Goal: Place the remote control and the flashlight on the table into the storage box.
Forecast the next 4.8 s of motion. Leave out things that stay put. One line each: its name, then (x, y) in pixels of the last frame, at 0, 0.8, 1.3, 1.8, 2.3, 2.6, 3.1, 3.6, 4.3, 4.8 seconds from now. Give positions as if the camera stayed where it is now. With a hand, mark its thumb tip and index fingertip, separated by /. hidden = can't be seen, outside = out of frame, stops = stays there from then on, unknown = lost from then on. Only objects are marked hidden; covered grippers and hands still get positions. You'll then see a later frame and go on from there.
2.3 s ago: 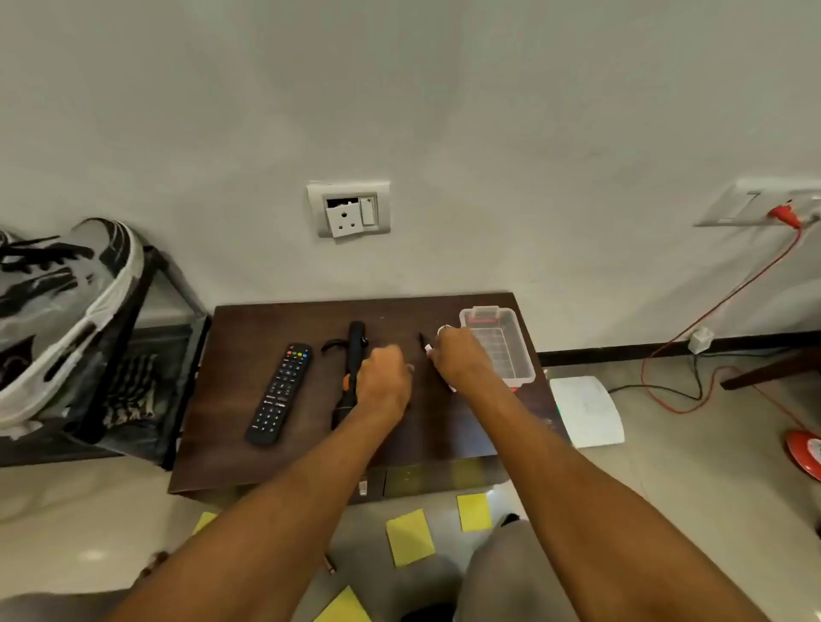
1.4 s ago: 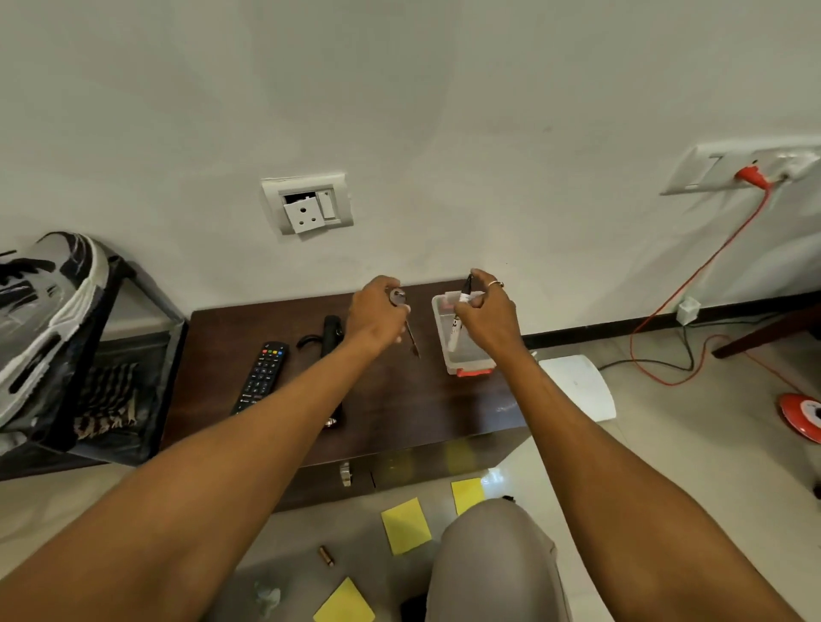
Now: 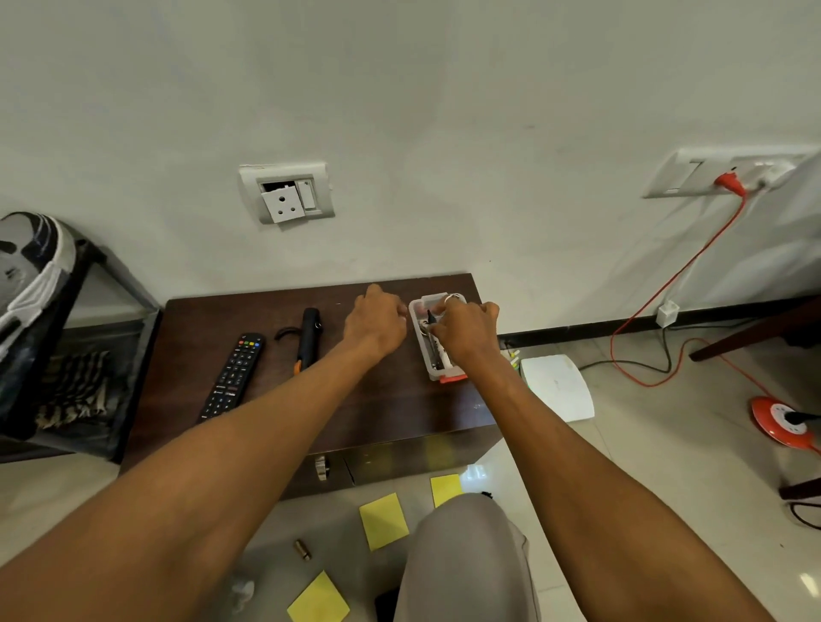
black remote control: (231, 381) (235, 375) (233, 382) (349, 322) (440, 309) (437, 317) (440, 321) (437, 303) stops
black flashlight: (307, 346) (290, 366) (307, 362) (420, 296) (467, 296) (462, 295) (460, 303) (459, 289) stops
clear plastic storage box with orange latch: (439, 344) (439, 344) (439, 344) (439, 344) (439, 344) (439, 344) (439, 344) (455, 341) (455, 320) (442, 318)
left hand: (400, 315)/(403, 311) (249, 380)/(219, 363) (253, 380)/(231, 373) (361, 321)/(331, 291) (441, 317)/(420, 260) (440, 318)/(412, 271) (441, 317)/(418, 296) (428, 341)/(425, 333) (424, 317)/(421, 312) (357, 339)/(356, 327)
right hand: (432, 319)/(436, 312) (274, 355)/(306, 323) (298, 355)/(323, 329) (412, 296)/(429, 261) (458, 303)/(473, 269) (457, 303)/(467, 273) (461, 317)/(472, 301) (480, 324)/(479, 331) (494, 316)/(491, 306) (445, 320)/(429, 310)

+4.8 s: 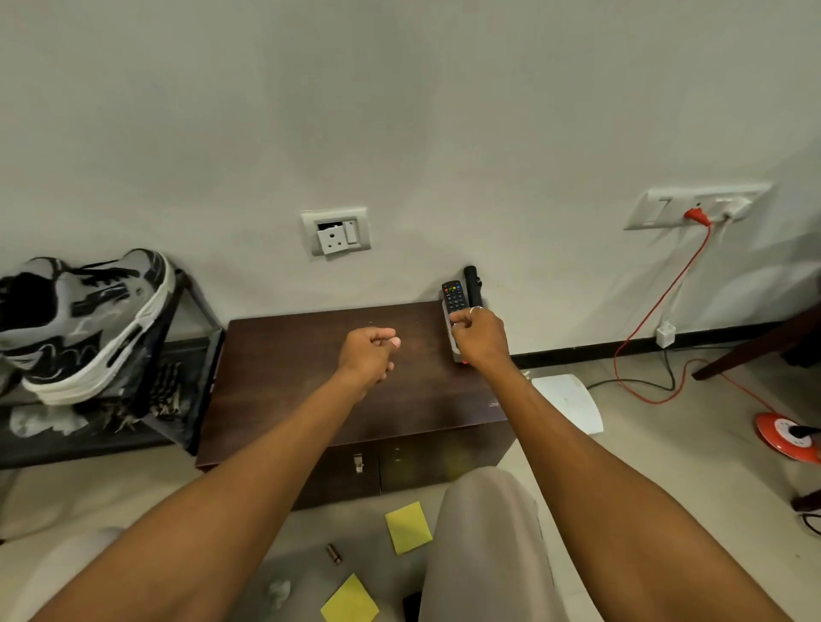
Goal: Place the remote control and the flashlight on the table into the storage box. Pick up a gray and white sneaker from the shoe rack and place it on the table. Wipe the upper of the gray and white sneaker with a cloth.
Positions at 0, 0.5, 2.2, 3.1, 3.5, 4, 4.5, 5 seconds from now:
gray and white sneaker: (90, 321) (90, 321) (167, 312) (213, 297) (320, 364) (327, 390) stops
beige and black checked cloth: (160, 391) (160, 391) (171, 415) (303, 350) (371, 372) (353, 373) (340, 372) (330, 385)
left hand: (394, 340)/(392, 332) (217, 380)/(217, 375) (69, 334)/(21, 317) (142, 316)/(88, 308) (296, 382)/(259, 372) (310, 368)/(289, 363) (307, 359)/(309, 356) (302, 361)/(314, 361)
right hand: (463, 326)/(450, 319) (338, 361)/(321, 354) (146, 352)/(148, 364) (298, 323)/(295, 327) (364, 367)/(369, 359) (331, 373)/(336, 369) (337, 381)/(327, 360) (334, 393)/(320, 372)

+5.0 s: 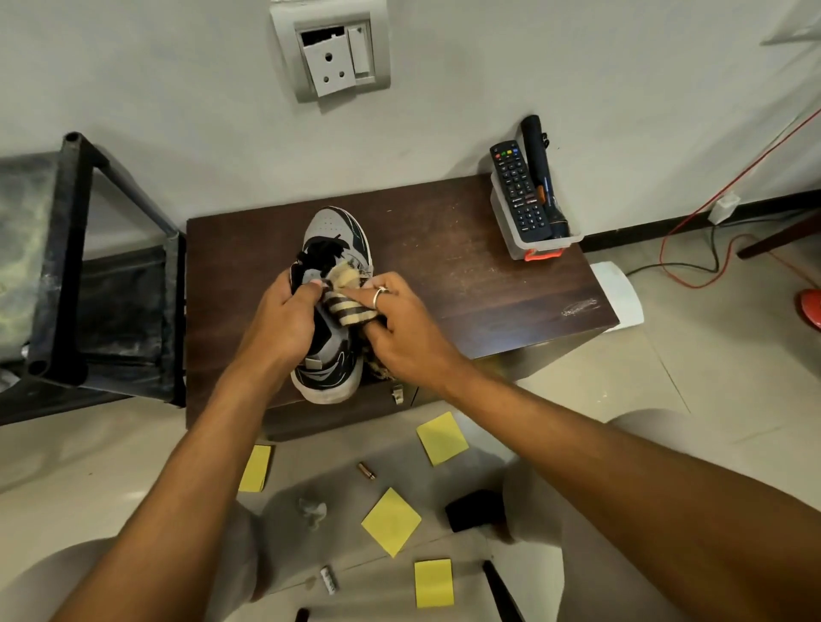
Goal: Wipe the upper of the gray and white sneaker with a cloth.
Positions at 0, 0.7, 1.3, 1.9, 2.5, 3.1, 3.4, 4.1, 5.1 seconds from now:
beige and black checked cloth: (350, 301) (355, 292) (363, 313) (357, 315) (361, 343) (357, 280) (371, 316) (368, 366) (363, 325)
left hand: (315, 276)/(330, 274) (314, 265)/(331, 272) (310, 266)/(323, 268) (303, 271)/(311, 256) (299, 269)/(300, 254) (304, 267)/(311, 259) (301, 266)/(308, 259) (296, 264)/(301, 255) (289, 265)/(300, 261)
right hand: (369, 318)/(343, 289) (355, 300)/(338, 270) (356, 314)/(338, 305) (356, 313)/(336, 306) (352, 329)/(335, 321) (363, 291)/(349, 258) (369, 305)/(360, 311) (355, 345)/(354, 361) (348, 322)/(354, 335)

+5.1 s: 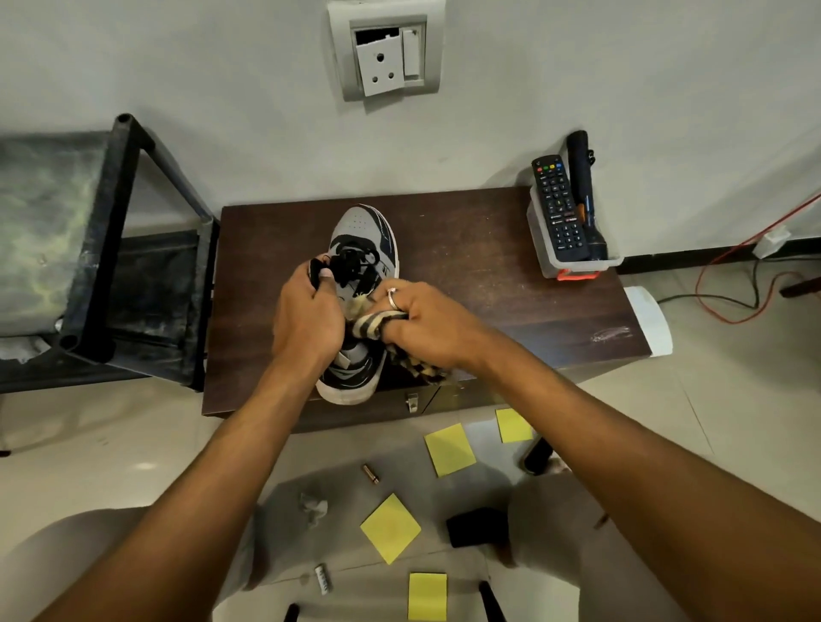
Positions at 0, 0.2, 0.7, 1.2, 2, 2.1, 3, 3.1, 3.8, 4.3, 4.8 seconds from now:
gray and white sneaker: (355, 303) (355, 304) (357, 304) (353, 296) (352, 298) (353, 297) (351, 303) (350, 305) (337, 305) (335, 307) (318, 312)
beige and black checked cloth: (387, 331) (399, 310) (422, 345) (376, 391) (368, 385) (360, 399) (395, 385) (396, 356) (363, 313) (366, 304) (403, 280)
left hand: (319, 263)/(330, 259) (319, 263)/(333, 263) (329, 259)/(317, 238) (340, 291)/(341, 274) (336, 276)/(340, 269) (333, 275)/(334, 268) (334, 275)/(339, 274) (337, 276)/(340, 276) (323, 285)/(333, 274) (319, 278)/(333, 281) (302, 285)/(311, 277)
right hand: (373, 326)/(377, 341) (394, 295)/(385, 306) (414, 320)/(408, 324) (367, 360)/(367, 374) (370, 353)/(366, 364) (358, 370)/(351, 377) (377, 355)/(387, 371) (390, 327)/(389, 338) (352, 308)/(346, 301) (357, 298)/(346, 292) (395, 270)/(391, 266)

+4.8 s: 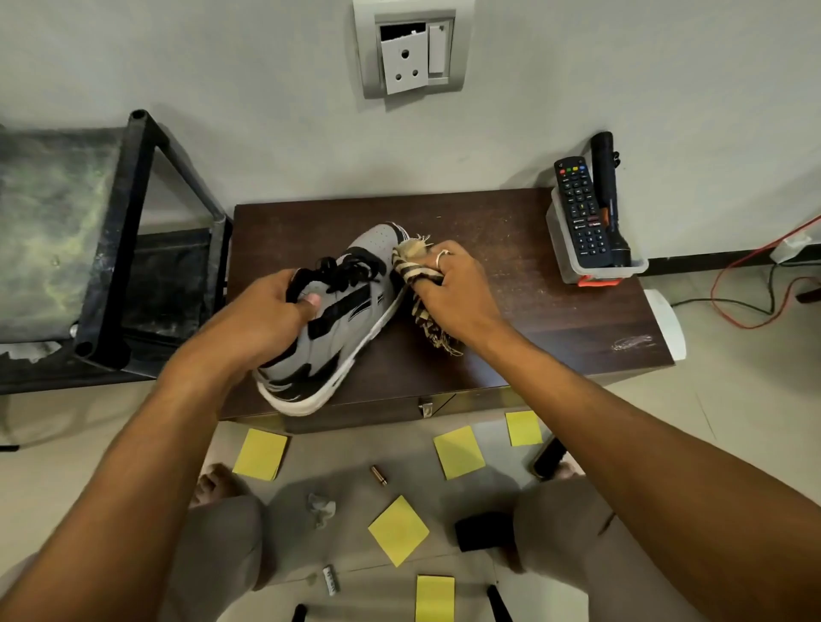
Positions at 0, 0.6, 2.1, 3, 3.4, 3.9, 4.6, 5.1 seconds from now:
gray and white sneaker: (336, 318) (336, 307) (335, 314) (333, 314) (320, 320) (289, 337) stops
beige and black checked cloth: (422, 285) (385, 312) (384, 311) (403, 323) (439, 276) (433, 307) (416, 321) (384, 361)
left hand: (320, 290)/(329, 282) (353, 318)/(335, 264) (355, 322)/(334, 272) (342, 326)/(333, 276) (317, 331)/(323, 278) (361, 351)/(360, 294) (357, 346)/(354, 296) (351, 344)/(352, 295)
right hand: (413, 275)/(410, 271) (373, 328)/(373, 305) (386, 328)/(374, 304) (388, 320)/(384, 309) (432, 268)/(426, 249) (429, 298)/(404, 281) (414, 330)/(409, 311) (398, 381)/(401, 373)

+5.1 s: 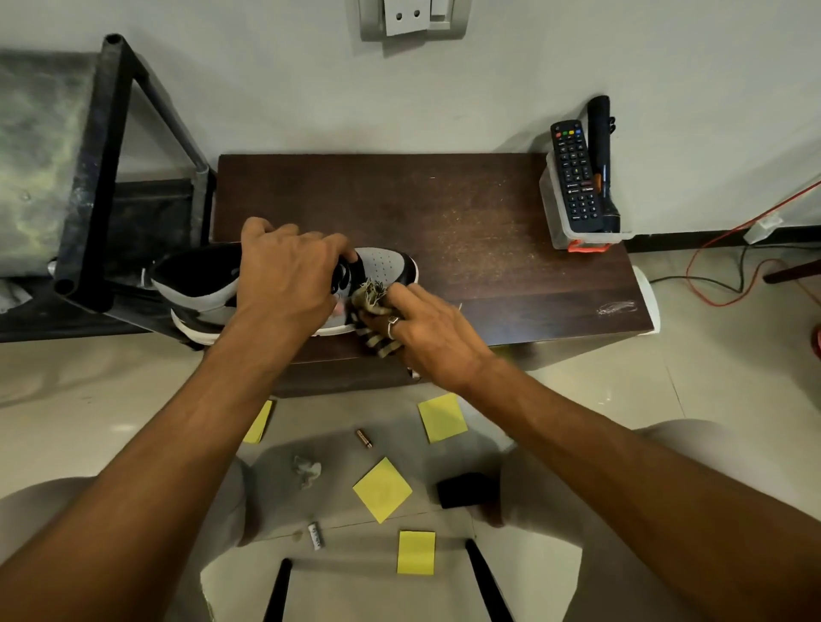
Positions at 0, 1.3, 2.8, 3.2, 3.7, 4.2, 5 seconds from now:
gray and white sneaker: (282, 292) (317, 263) (322, 238) (322, 235) (323, 239) (322, 240) (331, 243)
beige and black checked cloth: (376, 318) (449, 276) (382, 278) (396, 352) (393, 353) (410, 363) (388, 303)
left hand: (344, 299)/(346, 249) (336, 284)/(375, 266) (341, 259)/(277, 231) (342, 263)/(279, 232) (348, 263)/(276, 228) (348, 261)/(277, 229) (343, 266)/(286, 228)
right hand: (389, 339)/(393, 331) (441, 259)/(428, 244) (384, 280)/(367, 256) (387, 357)/(374, 331) (408, 365)/(390, 352) (405, 356)/(392, 355) (382, 306)/(368, 292)

